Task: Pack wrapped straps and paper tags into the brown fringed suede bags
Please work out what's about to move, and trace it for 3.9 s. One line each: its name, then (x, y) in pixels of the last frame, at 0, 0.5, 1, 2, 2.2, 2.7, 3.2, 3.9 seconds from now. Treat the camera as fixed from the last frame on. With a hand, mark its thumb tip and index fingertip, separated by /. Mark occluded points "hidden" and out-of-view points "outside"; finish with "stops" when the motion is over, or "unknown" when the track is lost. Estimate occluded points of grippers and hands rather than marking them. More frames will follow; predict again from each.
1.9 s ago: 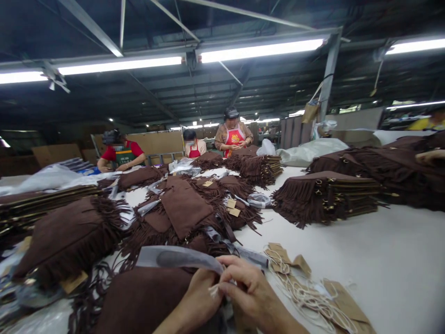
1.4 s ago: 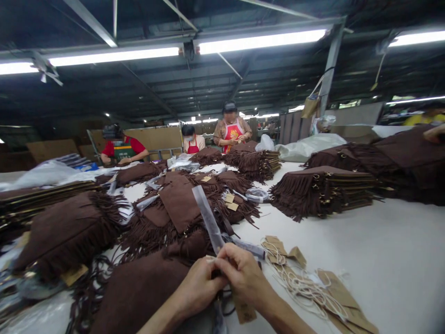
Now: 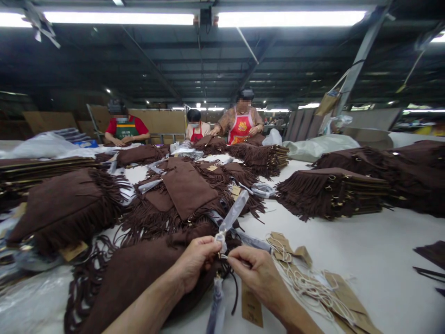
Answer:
brown fringed suede bag: (136, 283) (137, 282) (131, 281) (144, 279) stops
brown paper tag with string: (252, 304) (249, 304) (248, 302) (247, 296) (248, 295) (247, 293) (249, 291) (244, 266)
left hand: (226, 245)/(218, 252) (226, 245)/(219, 253) (222, 267)/(226, 261) (230, 264)/(229, 260) (230, 260)/(228, 265) (225, 259)/(225, 261) (220, 255)/(218, 253) (234, 273)/(231, 275)
right hand: (230, 258)/(227, 269) (223, 257)/(223, 268) (224, 261)/(225, 272) (231, 250)/(231, 260) (231, 251)/(231, 261) (234, 248)/(235, 261) (242, 265)/(239, 262) (245, 266)/(237, 262)

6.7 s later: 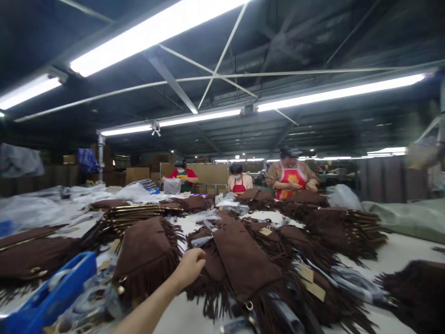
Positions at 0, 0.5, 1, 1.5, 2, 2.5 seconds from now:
brown fringed suede bag: (247, 260) (269, 269) outside (275, 321) outside outside
left hand: (203, 264)/(208, 261) (254, 255)/(255, 258) (218, 316)/(241, 305) (208, 315)/(211, 319) outside outside

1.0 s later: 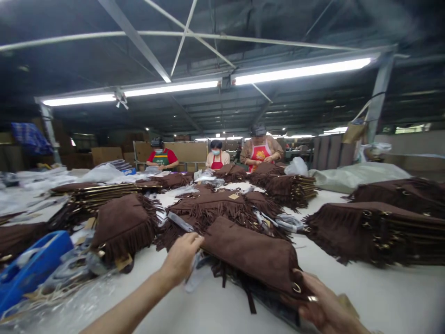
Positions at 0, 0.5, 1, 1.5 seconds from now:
brown fringed suede bag: (250, 257) (225, 249) (216, 260) (204, 266)
left hand: (187, 257)/(206, 247) (180, 257)/(182, 259) (181, 297)/(181, 301) (154, 303)/(158, 300)
right hand: (289, 271)/(287, 270) (274, 261)/(271, 244) (194, 317)/(193, 314) unknown

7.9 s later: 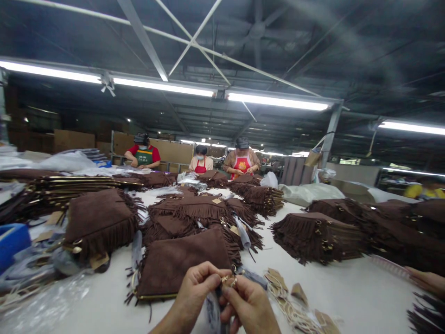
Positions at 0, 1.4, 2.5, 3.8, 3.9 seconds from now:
brown fringed suede bag: (182, 262) (199, 257) (196, 251) stops
coiled strap wrapped in plastic: (217, 311) (223, 328) (223, 328) (168, 292) (168, 294)
left hand: (226, 275)/(223, 285) (179, 258)/(181, 260) (165, 260)/(166, 264) (166, 255)/(169, 252) (163, 254)/(169, 240)
right hand: (219, 282)/(222, 297) (227, 302)/(229, 306) (204, 277)/(208, 286) (164, 264)/(164, 267) (165, 263)/(165, 266)

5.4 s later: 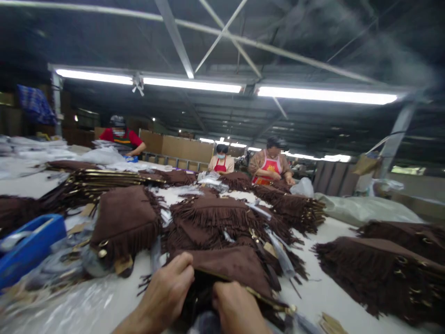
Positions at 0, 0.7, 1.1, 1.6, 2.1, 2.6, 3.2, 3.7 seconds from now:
coiled strap wrapped in plastic: hidden outside outside (203, 333) (204, 333) outside stops
left hand: (189, 273)/(193, 284) (203, 268)/(194, 278) (204, 276)/(199, 283) (199, 283)/(200, 292) (198, 281)/(198, 290) (198, 287)/(199, 296) (198, 289)/(199, 300) (194, 293)/(196, 303)

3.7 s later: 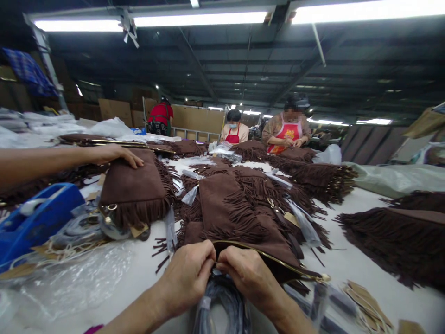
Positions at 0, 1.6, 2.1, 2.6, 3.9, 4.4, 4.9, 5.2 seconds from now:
brown fringed suede bag: (250, 246) (251, 250) (248, 253) (242, 257) (230, 267) (239, 300) (254, 307) (240, 280)
coiled strap wrapped in plastic: (222, 308) (219, 311) (219, 300) hidden (216, 285) hidden hidden hidden
left hand: (209, 261)/(211, 271) (209, 257)/(212, 264) (202, 257)/(211, 260) (217, 280)/(224, 294) outside/(304, 310) outside outside (213, 325)/(207, 292)
right hand: (219, 261)/(222, 272) (218, 257)/(214, 266) (218, 322)/(219, 309) (241, 284)/(232, 281) (312, 306)/(311, 318) unknown

